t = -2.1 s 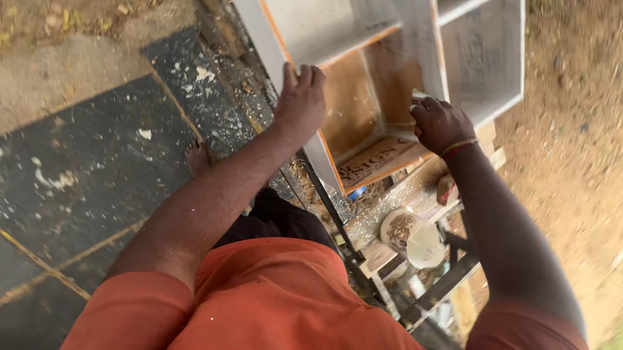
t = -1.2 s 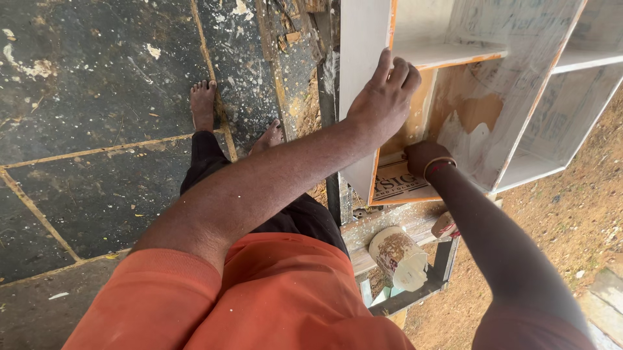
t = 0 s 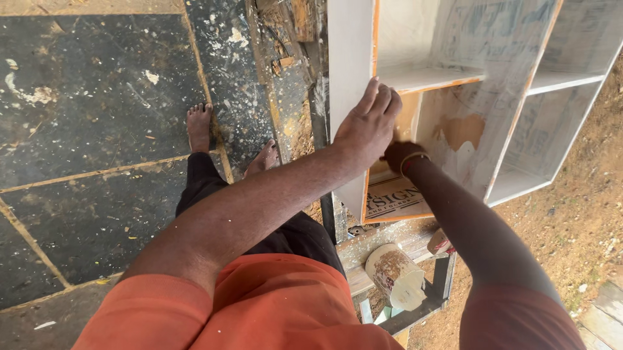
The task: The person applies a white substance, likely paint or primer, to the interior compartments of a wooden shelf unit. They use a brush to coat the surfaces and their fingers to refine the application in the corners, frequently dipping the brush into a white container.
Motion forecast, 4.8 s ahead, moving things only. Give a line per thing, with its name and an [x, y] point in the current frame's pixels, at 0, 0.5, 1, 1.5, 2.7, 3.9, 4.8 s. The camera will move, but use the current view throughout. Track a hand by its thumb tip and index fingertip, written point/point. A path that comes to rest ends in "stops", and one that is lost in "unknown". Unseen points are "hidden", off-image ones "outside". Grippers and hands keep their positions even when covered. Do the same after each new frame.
red-handled paintbrush: [391, 144] [426, 104] [396, 165] [441, 138] [440, 167] [423, 175] [441, 153]
left hand: [365, 128]/[368, 111] [370, 128]/[370, 109] [367, 134]/[371, 116] [363, 134]/[365, 117] [369, 132]/[366, 115] [368, 123]/[367, 108] [368, 114]/[370, 92]
right hand: [388, 159]/[394, 154] [394, 124]/[408, 110] [397, 180]/[384, 175] [401, 166]/[415, 159] [400, 184]/[413, 176] [423, 180]/[431, 179] [445, 154]/[440, 157]

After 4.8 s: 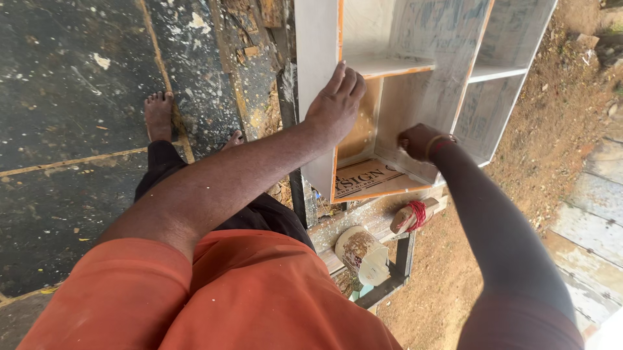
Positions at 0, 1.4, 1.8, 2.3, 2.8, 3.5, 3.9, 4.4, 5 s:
red-handled paintbrush: [403, 146] [410, 170] [411, 122] [418, 99] [423, 166] [436, 167] [418, 182] [427, 181] [469, 81]
left hand: [333, 113]/[333, 93] [333, 101]/[332, 80] [332, 107]/[335, 84] [325, 101]/[326, 83] [324, 100]/[331, 83] [326, 98]/[329, 77] [327, 98]/[330, 77] [333, 92]/[337, 74] [336, 104]/[341, 86]
right hand: [406, 147]/[402, 150] [420, 176]/[414, 183] [392, 141]/[404, 133] [405, 117]/[407, 110] [425, 156]/[419, 162] [438, 172]/[436, 164] [416, 192]/[416, 185] [434, 188]/[430, 181] [465, 101]/[461, 97]

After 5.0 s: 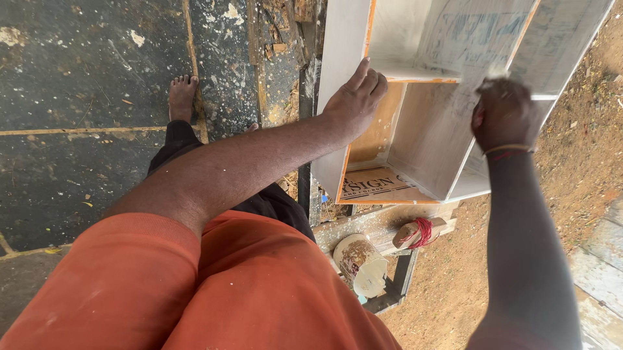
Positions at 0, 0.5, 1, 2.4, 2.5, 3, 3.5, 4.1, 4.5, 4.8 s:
red-handled paintbrush: [490, 86] [474, 109] [404, 149] [449, 201] [444, 251] [377, 288] [357, 240] [356, 268] [349, 275] [354, 284]
left hand: [347, 113]/[352, 94] [348, 116]/[356, 95] [345, 115]/[353, 94] [372, 95]/[386, 76] [376, 93]/[390, 77] [348, 111]/[364, 88] [335, 107]/[353, 76] [353, 96]/[371, 66] [362, 119]/[378, 98] [391, 17]/outside
right hand: [485, 106]/[480, 102] [476, 106]/[471, 108] [407, 144]/[405, 144] [443, 202]/[451, 192] [441, 253]/[448, 252] [378, 289]/[381, 290] [355, 239]/[359, 237] [356, 267]/[360, 266] [348, 279]/[351, 279] [349, 293]/[351, 294]

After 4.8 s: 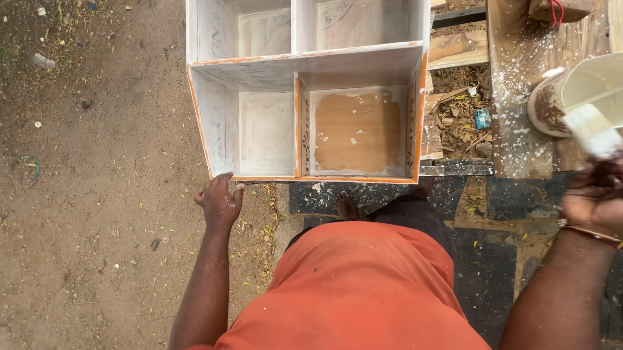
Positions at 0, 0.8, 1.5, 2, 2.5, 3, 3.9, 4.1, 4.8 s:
red-handled paintbrush: [605, 148] [308, 136] [300, 114] [298, 113] [304, 102] [310, 127] [315, 101] [302, 139] [297, 157]
left hand: [241, 189]/[230, 175] [227, 302]/[224, 290] [223, 268]/[216, 258] [228, 87]/[228, 81] [240, 73]/[232, 62] [244, 71]/[233, 64] [243, 72]/[234, 61] [245, 70]/[237, 60] [245, 67]/[235, 59]
right hand: outside [312, 127]/[311, 128] [306, 112]/[306, 109] [302, 112]/[301, 108] [314, 104]/[316, 100] [316, 123]/[314, 121] [313, 103]/[315, 99] [302, 138]/[303, 136] [303, 149]/[304, 146]

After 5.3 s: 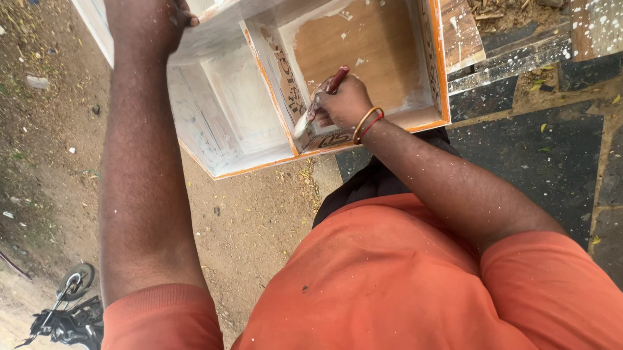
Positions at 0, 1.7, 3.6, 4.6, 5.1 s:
red-handled paintbrush: [316, 105] [321, 126] [332, 93] [306, 124] [307, 118]
right hand: [312, 109]/[312, 107] [324, 124]/[324, 117] [328, 89]/[328, 91] [303, 116]/[309, 121] [301, 114]/[307, 116]

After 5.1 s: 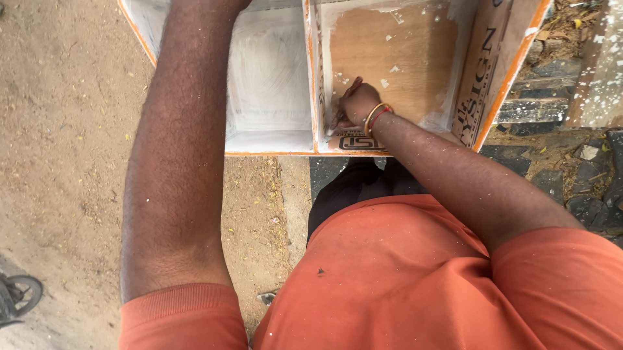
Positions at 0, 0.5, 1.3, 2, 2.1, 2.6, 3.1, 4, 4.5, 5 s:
red-handled paintbrush: [343, 103] [479, 72] outside outside outside outside [384, 50] [340, 104] [346, 23] [333, 46]
right hand: [338, 98]/[343, 101] [485, 63]/[488, 55] outside outside outside outside [402, 45]/[392, 47] [349, 80]/[351, 82] [356, 58]/[358, 43] [345, 63]/[341, 44]

